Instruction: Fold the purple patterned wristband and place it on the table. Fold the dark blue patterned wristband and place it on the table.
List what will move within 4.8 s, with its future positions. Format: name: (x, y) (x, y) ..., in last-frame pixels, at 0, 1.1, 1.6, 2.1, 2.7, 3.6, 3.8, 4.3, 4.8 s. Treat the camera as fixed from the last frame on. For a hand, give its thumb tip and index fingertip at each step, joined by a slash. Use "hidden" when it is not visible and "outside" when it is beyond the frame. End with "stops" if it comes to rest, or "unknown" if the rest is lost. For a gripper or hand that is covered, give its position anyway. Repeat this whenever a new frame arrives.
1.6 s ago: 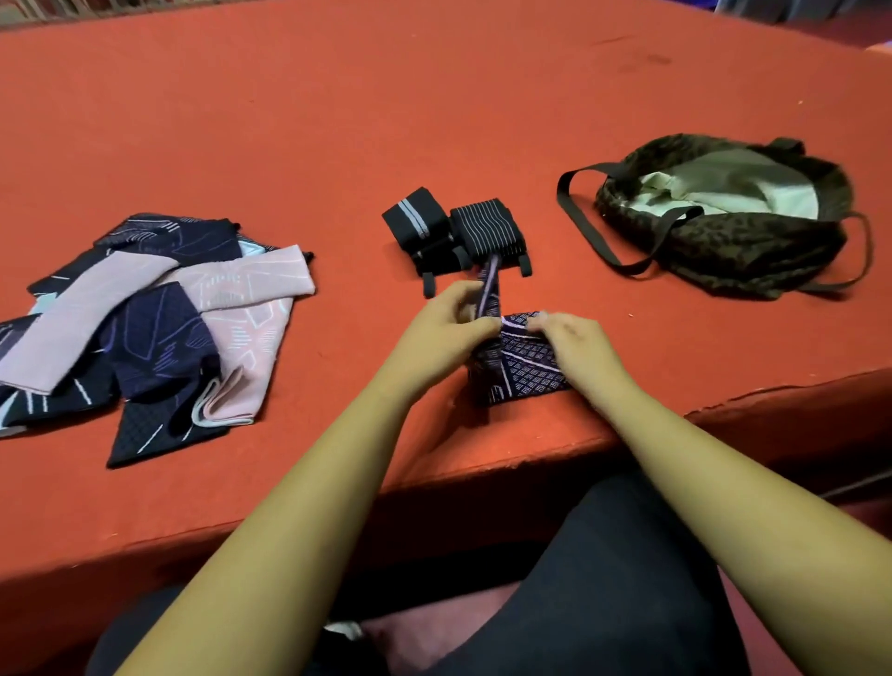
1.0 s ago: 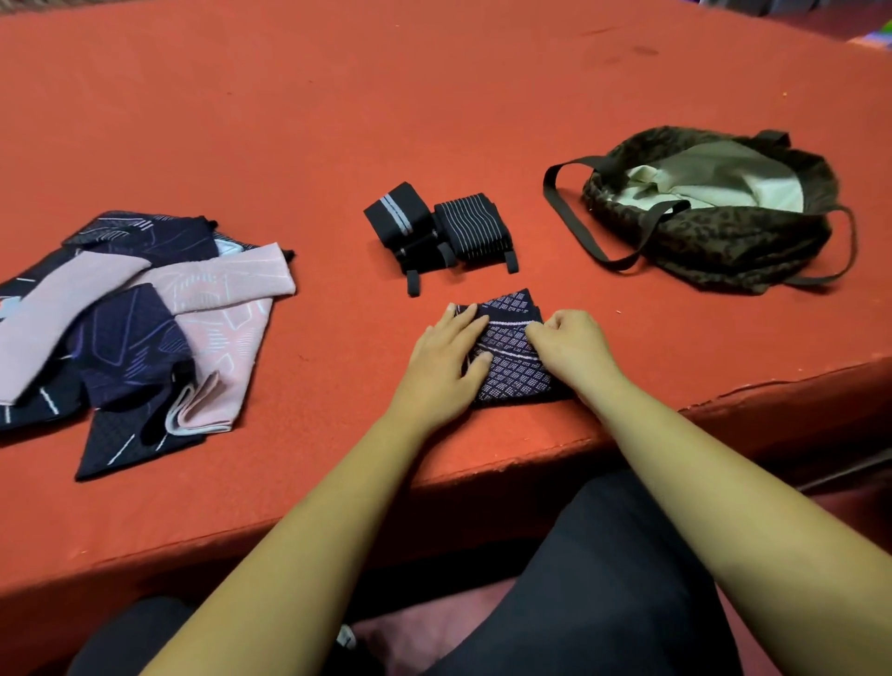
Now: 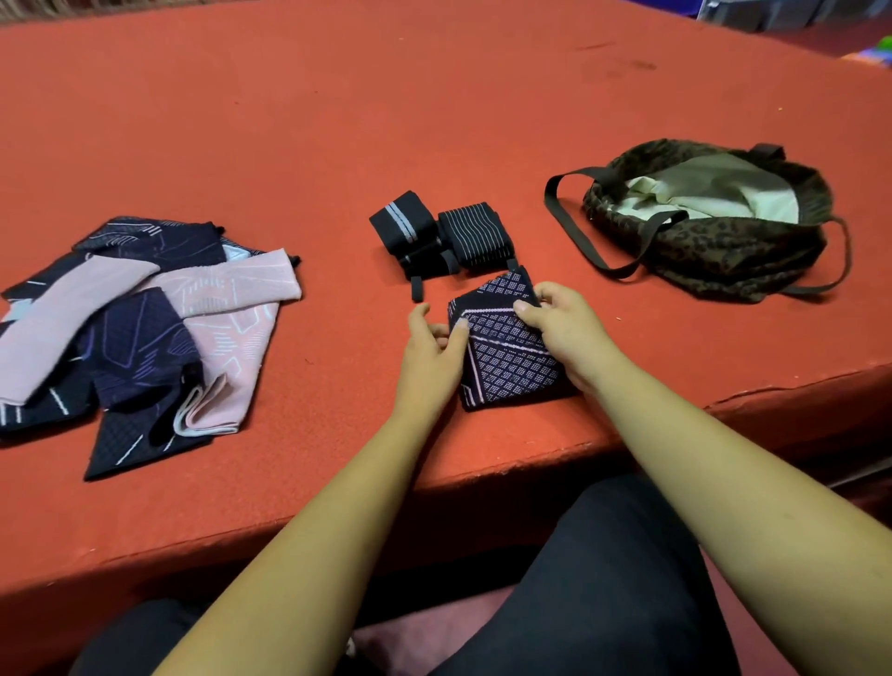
purple patterned wristband: (507, 343) (501, 319) (510, 331) stops
dark blue patterned wristband: (142, 346) (142, 346) (114, 330) (106, 370) (241, 314) (349, 381) (351, 397) (368, 396) (402, 385)
left hand: (465, 322)/(432, 304) (398, 307)/(401, 303) (115, 370)/(104, 336) (93, 365)/(119, 359) (183, 320)/(227, 343) (269, 394)/(270, 381) (270, 404)/(268, 408) (310, 386)/(300, 358) (371, 374)/(378, 356)
right hand: (516, 307)/(515, 310) (518, 271)/(506, 272) (223, 367)/(237, 343) (136, 375)/(146, 360) (246, 280)/(240, 295) (434, 359)/(444, 365) (440, 359)/(441, 357) (446, 366)/(429, 371) (411, 354)/(433, 382)

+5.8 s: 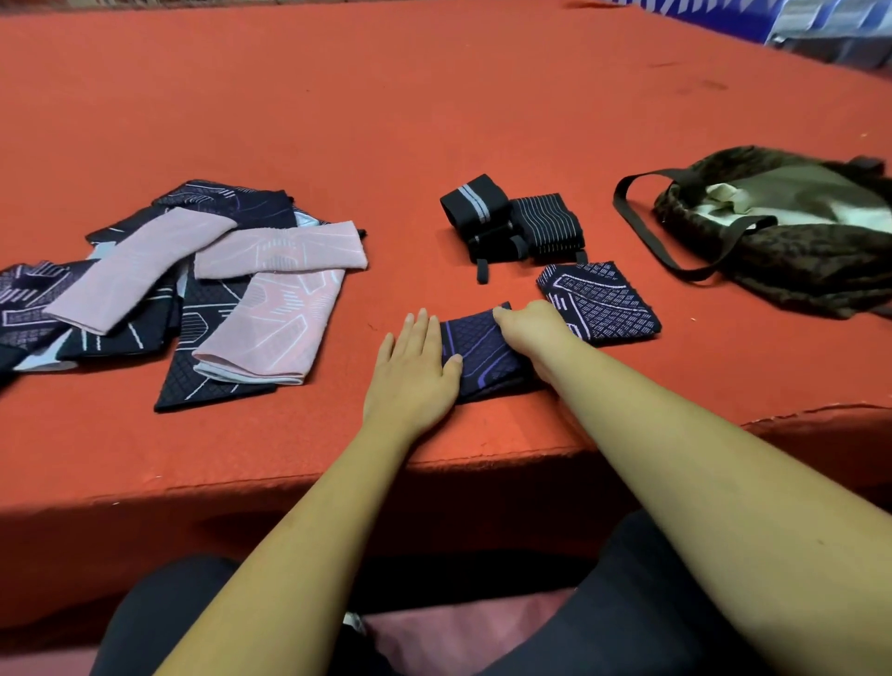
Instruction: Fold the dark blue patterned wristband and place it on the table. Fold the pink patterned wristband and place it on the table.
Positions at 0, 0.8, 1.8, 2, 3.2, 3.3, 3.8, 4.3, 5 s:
dark blue patterned wristband: (484, 353) (610, 278) (606, 304) stops
pink patterned wristband: (273, 326) (273, 326) (273, 326) (274, 325) (453, 358) (451, 363) (485, 359) (501, 356) (497, 327)
left hand: (452, 351)/(430, 311) (563, 279)/(542, 265) (251, 322)/(252, 315) (235, 347)/(221, 350) (377, 349)/(384, 345) (373, 358)/(380, 357) (467, 370)/(463, 301) (509, 390)/(485, 332) (477, 347)/(455, 314)
right hand: (499, 309)/(507, 323) (631, 263)/(629, 270) (384, 321)/(393, 310) (314, 334)/(329, 334) (534, 335)/(523, 338) (537, 347)/(532, 347) (537, 352)/(518, 354) (531, 347)/(538, 363) (526, 305)/(517, 275)

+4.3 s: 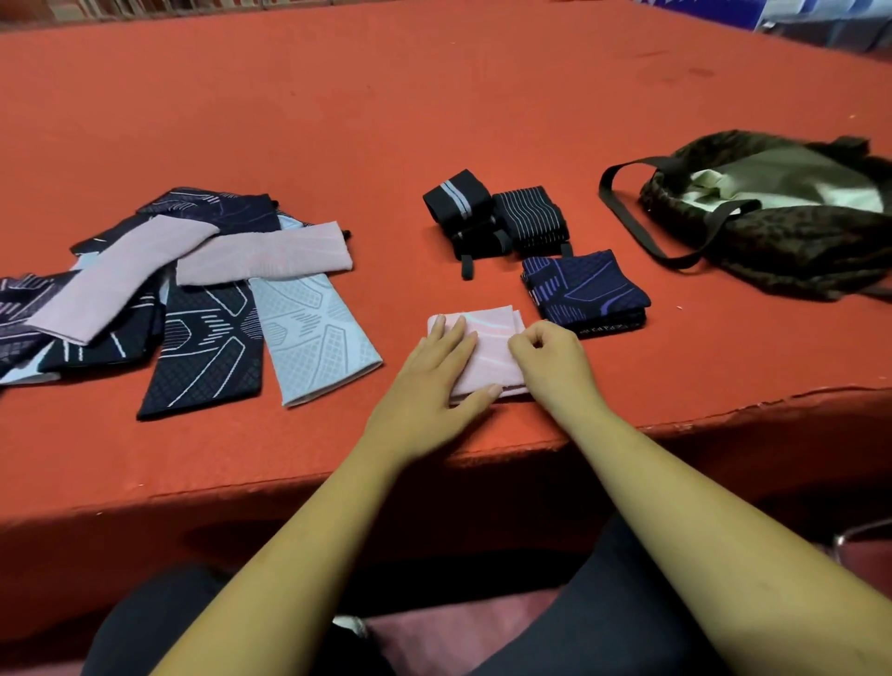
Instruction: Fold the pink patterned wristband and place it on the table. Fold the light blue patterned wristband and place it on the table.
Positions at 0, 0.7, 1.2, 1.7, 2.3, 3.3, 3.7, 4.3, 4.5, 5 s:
pink patterned wristband: (484, 351) (476, 322) (574, 265) (588, 278) stops
light blue patterned wristband: (312, 334) (312, 334) (312, 334) (312, 334) (312, 334) (365, 337) (402, 334) (445, 372) (466, 375) (461, 374)
left hand: (492, 385)/(469, 328) (458, 342)/(436, 311) (538, 265)/(521, 239) (550, 284)/(544, 259) (371, 301)/(376, 305) (331, 339)/(348, 341) (318, 332)/(330, 316) (436, 375)/(412, 308) (470, 398)/(447, 331) (448, 381)/(422, 327)
right hand: (515, 341)/(522, 357) (505, 298)/(494, 268) (614, 241)/(610, 238) (630, 267)/(623, 262) (535, 266)/(530, 283) (357, 320)/(362, 312) (474, 316)/(471, 307) (487, 339)/(478, 347) (479, 322)/(493, 366) (474, 349)/(489, 361)

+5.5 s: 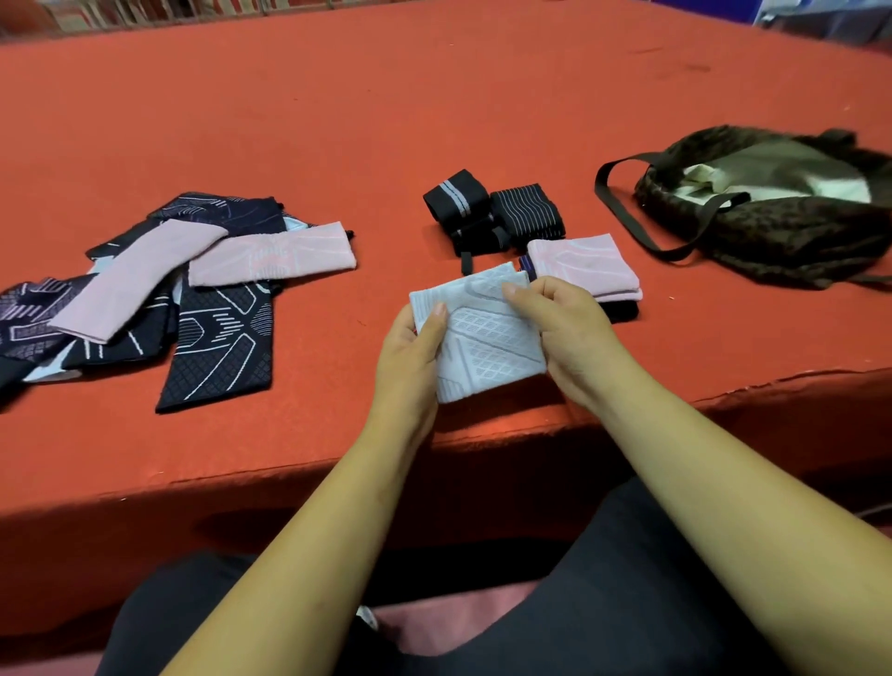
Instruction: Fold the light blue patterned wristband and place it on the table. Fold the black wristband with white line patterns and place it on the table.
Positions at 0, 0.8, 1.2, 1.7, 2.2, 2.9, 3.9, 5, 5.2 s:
light blue patterned wristband: (481, 333) (567, 261) (591, 248) (584, 259) (581, 272) stops
black wristband with white line patterns: (220, 342) (220, 342) (220, 342) (220, 342) (220, 342) (220, 337) (413, 366) (467, 361) (458, 345)
left hand: (444, 309)/(452, 308) (528, 228)/(522, 229) (543, 247)/(541, 236) (545, 273)/(539, 268) (282, 315)/(288, 320) (239, 359)/(241, 349) (356, 365)/(366, 352) (451, 367)/(431, 324) (446, 361)/(417, 318)
right hand: (497, 289)/(522, 310) (601, 218)/(604, 245) (630, 230)/(634, 219) (623, 244)/(615, 244) (425, 274)/(441, 256) (264, 327)/(292, 356) (451, 337)/(470, 338) (477, 332)/(491, 327) (460, 319)/(470, 308)

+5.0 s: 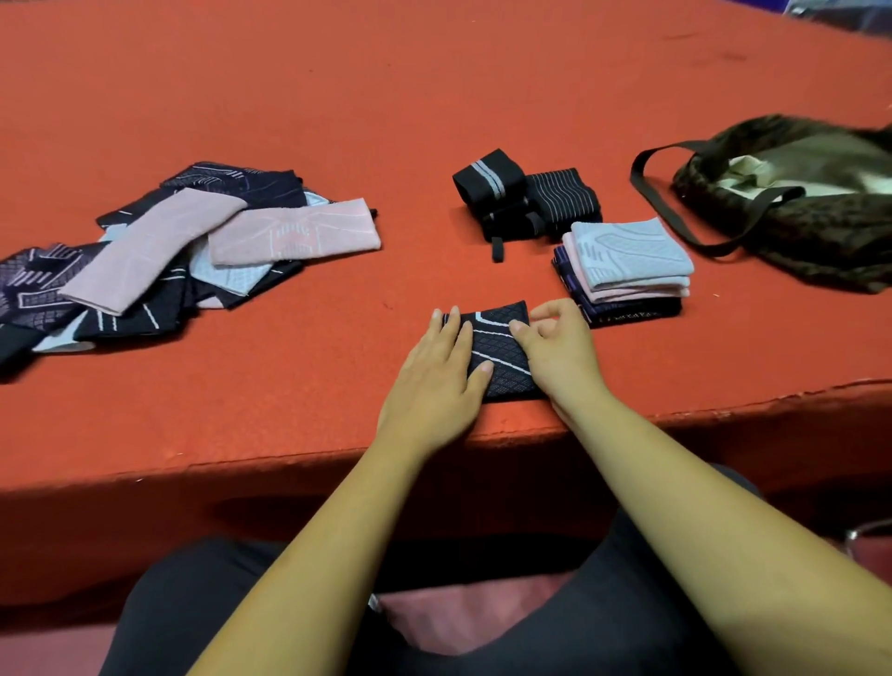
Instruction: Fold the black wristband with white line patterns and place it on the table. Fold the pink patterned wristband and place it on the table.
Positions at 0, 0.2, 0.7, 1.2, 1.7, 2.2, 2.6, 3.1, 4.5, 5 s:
black wristband with white line patterns: (499, 351) (492, 334) (587, 257) (631, 243) stops
pink patterned wristband: (294, 233) (294, 233) (294, 233) (294, 233) (294, 233) (294, 233) (291, 236) (270, 273) (429, 353) (436, 354)
left hand: (486, 357)/(464, 311) (482, 350)/(450, 304) (544, 254)/(537, 269) (595, 247)/(580, 236) (494, 244)/(496, 247) (215, 329)/(213, 312) (230, 327)/(219, 304) (237, 318)/(161, 255) (375, 308)/(362, 278) (397, 339)/(410, 322)
right hand: (513, 322)/(528, 317) (499, 307)/(510, 295) (614, 213)/(624, 223) (674, 228)/(663, 228) (641, 185)/(626, 199) (354, 264)/(363, 258) (350, 247)/(354, 233) (287, 255)/(290, 253) (477, 320)/(461, 320) (449, 316)/(467, 349)

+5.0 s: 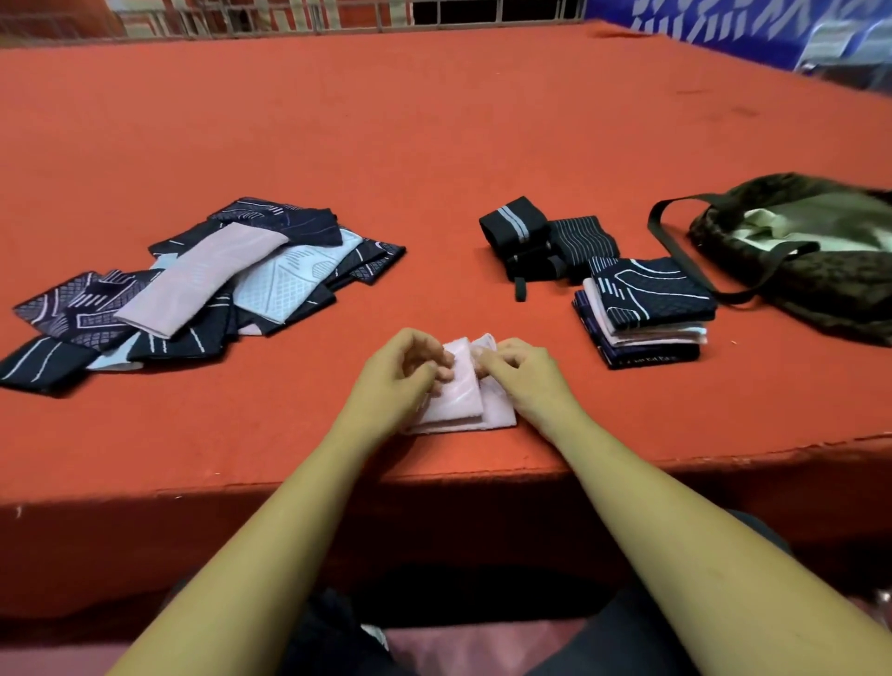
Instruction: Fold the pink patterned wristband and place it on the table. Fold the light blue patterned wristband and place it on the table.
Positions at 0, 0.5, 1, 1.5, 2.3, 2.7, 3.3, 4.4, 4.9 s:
pink patterned wristband: (460, 387) (450, 378) (461, 362) (460, 371) (492, 357) (538, 343) (627, 257) (656, 286) (656, 286)
left hand: (424, 372)/(438, 356) (415, 384)/(407, 349) (443, 361)/(420, 337) (456, 391)/(452, 343) (458, 330)/(444, 338) (515, 309)/(507, 314) (619, 256)/(612, 219) (405, 291)/(409, 296) (227, 381)/(209, 359)
right hand: (474, 352)/(489, 384) (472, 369)/(487, 383) (491, 363)/(507, 350) (487, 362)/(503, 373) (533, 320)/(551, 345) (595, 298)/(607, 318) (676, 228)/(687, 247) (551, 242)/(541, 254) (303, 311)/(315, 306)

